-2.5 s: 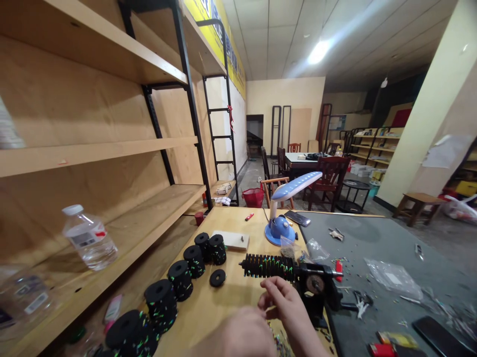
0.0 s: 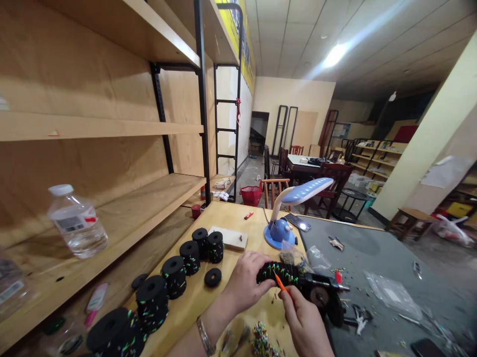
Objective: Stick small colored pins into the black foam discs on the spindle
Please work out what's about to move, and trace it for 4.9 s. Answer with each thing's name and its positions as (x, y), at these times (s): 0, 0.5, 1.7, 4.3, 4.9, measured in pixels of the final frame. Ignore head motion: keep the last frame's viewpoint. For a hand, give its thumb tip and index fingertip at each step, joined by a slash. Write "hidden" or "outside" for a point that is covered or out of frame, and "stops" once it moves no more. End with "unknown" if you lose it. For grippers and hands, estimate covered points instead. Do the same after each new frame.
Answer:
left hand: (274, 282)/(276, 263) (273, 281)/(276, 264) (266, 316)/(274, 327) (286, 300)/(279, 292) (285, 303)/(278, 293)

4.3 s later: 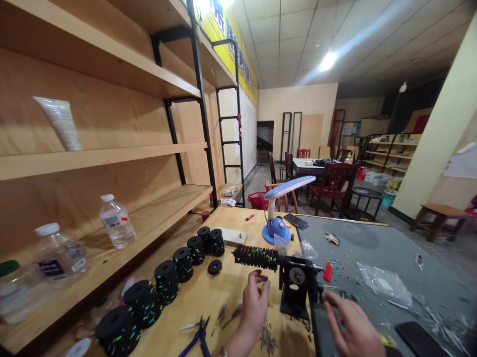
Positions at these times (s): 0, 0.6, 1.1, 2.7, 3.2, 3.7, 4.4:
left hand: (267, 278)/(264, 274) (267, 281)/(266, 276) (257, 293)/(254, 290) (259, 276)/(257, 280) outside outside unknown
right hand: (322, 310)/(320, 296) (327, 278)/(322, 259) (301, 316)/(294, 303) unknown

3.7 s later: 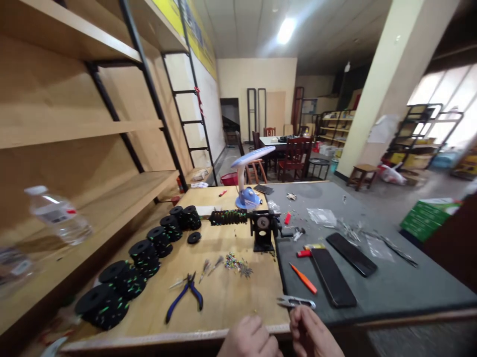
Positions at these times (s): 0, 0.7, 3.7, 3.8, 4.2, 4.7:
bunch of wire pins with orange beads: (205, 269) (205, 269) (223, 310) (234, 323) (245, 345) (248, 350)
left hand: (279, 339)/(268, 351) outside (221, 304)/(221, 307) (234, 321)/(231, 327) (249, 346)/(242, 353) (254, 351)/outside
right hand: (301, 309)/(296, 326) outside unknown

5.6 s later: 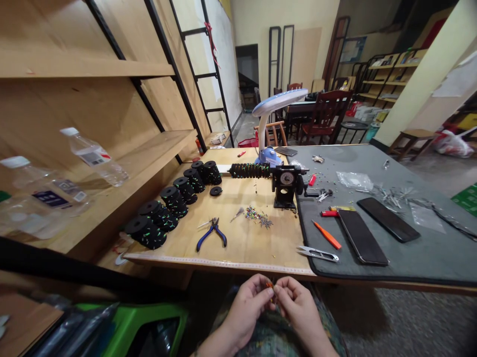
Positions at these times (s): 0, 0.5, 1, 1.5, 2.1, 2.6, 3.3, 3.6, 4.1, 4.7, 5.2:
bunch of wire pins with orange beads: (271, 286) (268, 289) (268, 290) (269, 291) (272, 294) (272, 295) (274, 294) (273, 296) (271, 299) (272, 297) (268, 288)
left hand: (277, 288)/(273, 288) (274, 287)/(270, 291) (275, 288)/(271, 292) (274, 291)/(271, 293) (273, 295)/(274, 298) (276, 294)/(274, 298) (277, 295)/(276, 299) (277, 297)/(277, 300) (284, 307)/(275, 299) (277, 302)/(277, 303) (272, 285)/(274, 288)
right hand: (272, 282)/(275, 292) (273, 289)/(277, 305) (270, 290)/(275, 307) (270, 288)/(277, 306) (275, 288)/(276, 296) (275, 290)/(276, 296) (279, 285)/(280, 295) (281, 283)/(283, 293) (284, 283)/(285, 293) (283, 285)/(285, 294) (276, 297)/(279, 305)

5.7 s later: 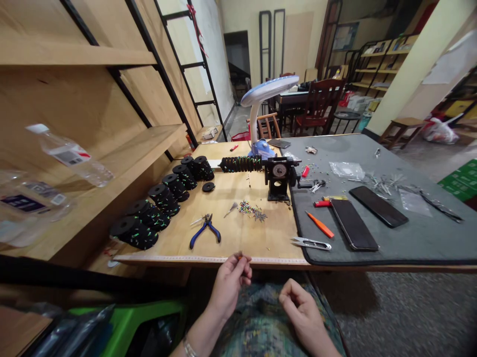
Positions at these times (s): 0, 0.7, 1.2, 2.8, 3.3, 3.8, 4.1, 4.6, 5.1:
bunch of wire pins with orange beads: (243, 258) (268, 280) (264, 279) (238, 223) stops
bunch of wire pins with dark beads and white stem: (198, 221) (198, 221) (198, 221) hidden (198, 216) (238, 261) (265, 283) stops
left hand: (250, 257)/(250, 260) (275, 275)/(270, 283) (269, 278)/(272, 287) (195, 201)/(200, 199) (203, 215)/(207, 213) (240, 254)/(241, 258) (271, 280)/(265, 283) (275, 284)/(270, 290) (274, 282)/(270, 287)
right hand: (279, 293)/(285, 305) (277, 298)/(277, 309) (270, 281)/(265, 274) unknown

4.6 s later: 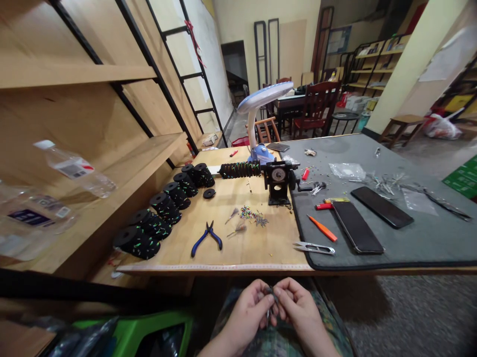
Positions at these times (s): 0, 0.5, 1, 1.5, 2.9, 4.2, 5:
bunch of wire pins with dark beads and white stem: (270, 297) (269, 294) (266, 292) (266, 292) (268, 293) (269, 298) (261, 285)
left hand: (278, 292)/(273, 298) (277, 290)/(273, 295) (274, 287)/(271, 292) (275, 287)/(270, 293) (277, 288)/(272, 295) (278, 301)/(274, 303) (269, 284)/(270, 288)
right hand: (274, 286)/(276, 296) (274, 285)/(276, 296) (273, 286)/(275, 296) (274, 288)/(278, 301) (273, 288)/(275, 296) (282, 283)/(285, 296) (275, 303)/(280, 312)

